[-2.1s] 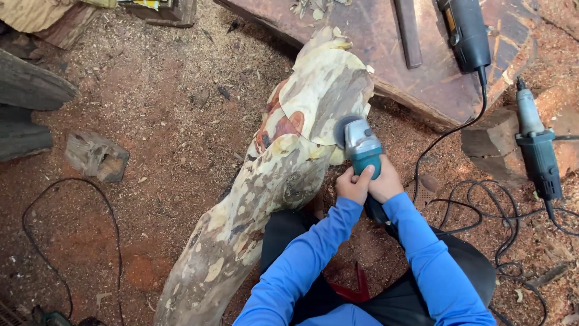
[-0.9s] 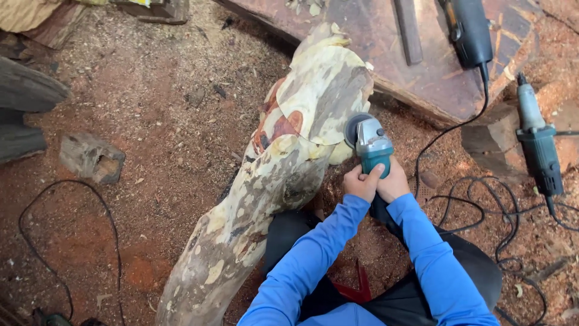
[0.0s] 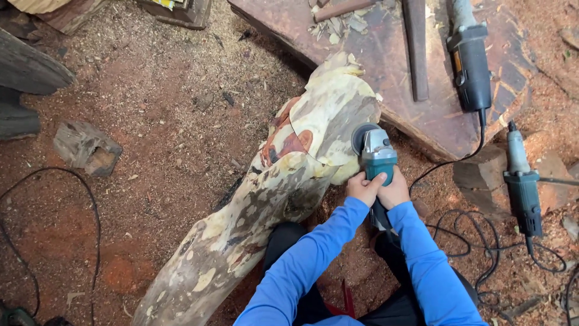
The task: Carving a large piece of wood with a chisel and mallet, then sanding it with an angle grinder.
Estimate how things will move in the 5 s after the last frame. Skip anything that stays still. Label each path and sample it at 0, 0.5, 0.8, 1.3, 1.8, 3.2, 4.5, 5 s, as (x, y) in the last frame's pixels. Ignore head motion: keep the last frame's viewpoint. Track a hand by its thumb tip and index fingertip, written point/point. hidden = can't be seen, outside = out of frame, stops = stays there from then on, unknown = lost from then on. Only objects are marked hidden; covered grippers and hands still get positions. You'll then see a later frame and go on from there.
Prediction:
teal angle grinder: (379, 167) (374, 173) (378, 174) (384, 174) (379, 153) (377, 130) (369, 123) (366, 111)
left hand: (384, 175)/(375, 176) (387, 181)/(364, 180) (389, 184)/(370, 180) (389, 182)/(369, 179) (386, 161)/(369, 161) (379, 136)/(361, 139) (373, 124)/(367, 132) (368, 115)/(367, 124)
right hand: (374, 179)/(379, 173) (372, 183)/(376, 177) (377, 182)/(377, 176) (377, 185)/(382, 179) (375, 163)/(381, 159) (371, 141)/(380, 138) (366, 140)/(377, 126) (355, 130)/(369, 112)

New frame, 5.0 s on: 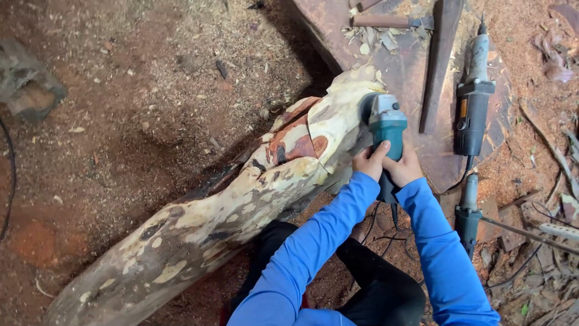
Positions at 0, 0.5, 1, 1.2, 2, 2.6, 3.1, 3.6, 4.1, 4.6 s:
teal angle grinder: (387, 136) (362, 135) (357, 131) (351, 134) (355, 123) (377, 155) (323, 227) (315, 220) (309, 215) (313, 215)
left hand: (391, 142)/(380, 147) (361, 136)/(360, 141) (355, 135)/(357, 138) (350, 135)/(353, 139) (355, 120)/(358, 127) (381, 165)/(382, 167) (339, 243)/(326, 224) (326, 234)/(309, 216) (321, 227)/(312, 218) (333, 231)/(307, 216)
right hand: (375, 152)/(388, 137) (357, 156)/(366, 135) (354, 155)/(359, 132) (351, 159)/(353, 135) (356, 145)/(362, 123) (369, 180)/(383, 157) (320, 251)/(335, 220) (306, 249)/(324, 224) (303, 247)/(319, 216) (309, 236)/(324, 216)

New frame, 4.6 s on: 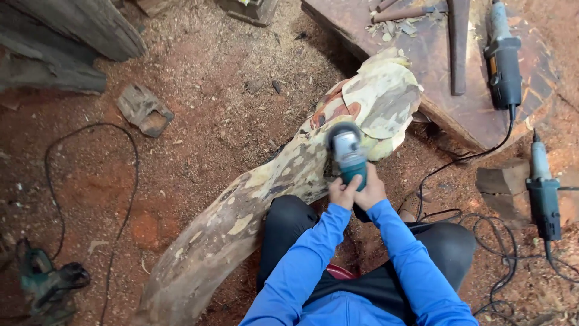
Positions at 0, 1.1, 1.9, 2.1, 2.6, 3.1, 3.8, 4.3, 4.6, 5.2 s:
teal angle grinder: (352, 167) (362, 178) (367, 175) (372, 176) (372, 177) (368, 182) (365, 177) (372, 182) (377, 182) (393, 181)
left hand: (370, 173)/(349, 175) (373, 187)/(358, 186) (381, 184)/(360, 187) (381, 185)/(363, 187) (383, 187)/(365, 192) (377, 190)/(362, 184) (375, 186)/(355, 182) (379, 189)/(359, 183) (382, 189)/(365, 185) (400, 186)/(389, 191)
right hand: (350, 184)/(362, 167) (354, 187)/(374, 179) (362, 186)/(367, 183) (364, 186)/(371, 183) (364, 187)/(371, 182) (358, 190)/(371, 179) (357, 189)/(369, 176) (362, 189)/(374, 180) (370, 189)/(379, 183) (385, 192)/(398, 188)

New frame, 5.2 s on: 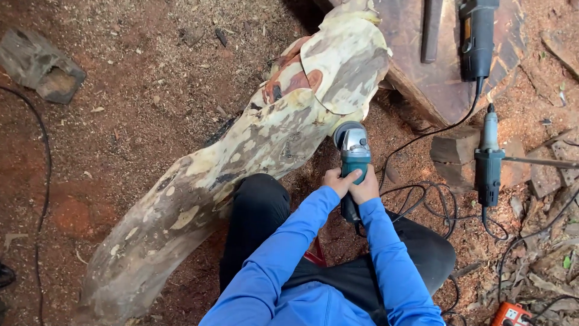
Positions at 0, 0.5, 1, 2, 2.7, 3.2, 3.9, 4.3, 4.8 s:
teal angle grinder: (355, 162) (361, 150) (377, 144) (380, 131) (382, 129) (383, 121) (374, 141) (368, 141) (365, 147)
left hand: (362, 170)/(350, 172) (366, 156)/(355, 167) (387, 150)/(368, 157) (390, 132)/(363, 136) (394, 130)/(364, 132) (396, 123)/(366, 124) (385, 145)/(357, 145) (376, 147)/(349, 145) (373, 150)/(349, 147)
right hand: (346, 174)/(359, 168) (355, 160)/(362, 158) (377, 152)/(377, 154) (375, 138)/(375, 142) (377, 137)/(375, 139) (378, 130)/(375, 133) (365, 146)/(366, 149) (358, 147)/(362, 149) (351, 153)/(362, 153)

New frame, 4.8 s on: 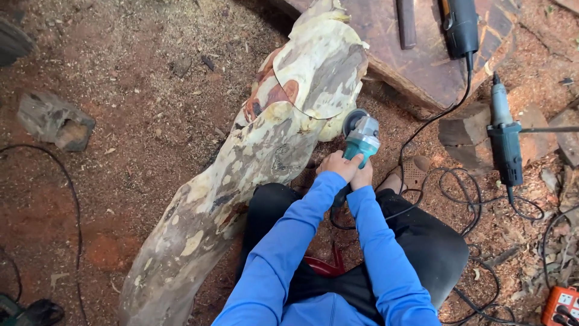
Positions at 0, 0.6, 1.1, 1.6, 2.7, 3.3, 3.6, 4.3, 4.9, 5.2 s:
teal angle grinder: (359, 149) (355, 142) (367, 130) (361, 131) (367, 111) (372, 100) (369, 95) (365, 94) (368, 90) (373, 86)
left hand: (361, 153)/(340, 152) (358, 147)/(347, 149) (371, 137)/(362, 142) (368, 136)/(357, 140) (375, 110)/(357, 124) (378, 102)/(362, 113) (372, 99)/(355, 109) (371, 103)/(357, 111) (374, 92)/(357, 105) (376, 90)/(359, 102)
right hand: (348, 156)/(361, 153) (345, 154)/(357, 145) (358, 142)/(369, 136) (356, 140)/(364, 134) (361, 126)/(371, 115) (363, 111)/(376, 105) (362, 104)/(373, 100) (359, 102)/(367, 97) (359, 98)/(376, 91) (363, 93)/(381, 87)

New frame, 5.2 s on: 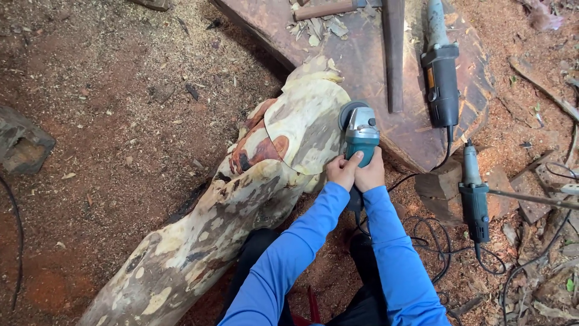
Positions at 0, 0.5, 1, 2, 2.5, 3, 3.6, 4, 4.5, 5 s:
teal angle grinder: (361, 146) (361, 142) (361, 133) (365, 145) (364, 140) (372, 130) (362, 127) (360, 127) (361, 118) (364, 135)
left hand: (365, 152)/(346, 156) (364, 149)/(344, 153) (354, 141)/(353, 145) (363, 152)/(351, 156) (365, 147)/(353, 154) (372, 142)/(364, 148) (370, 137)/(356, 133) (368, 139)/(353, 133) (363, 153)/(349, 121) (365, 152)/(356, 142)
right hand: (352, 153)/(369, 147) (354, 149)/(363, 145) (347, 141)/(360, 132) (356, 154)/(368, 150) (357, 149)/(370, 144) (357, 135)/(371, 131) (351, 131)/(367, 115) (344, 131)/(368, 116) (343, 122)/(363, 116) (350, 140)/(365, 133)

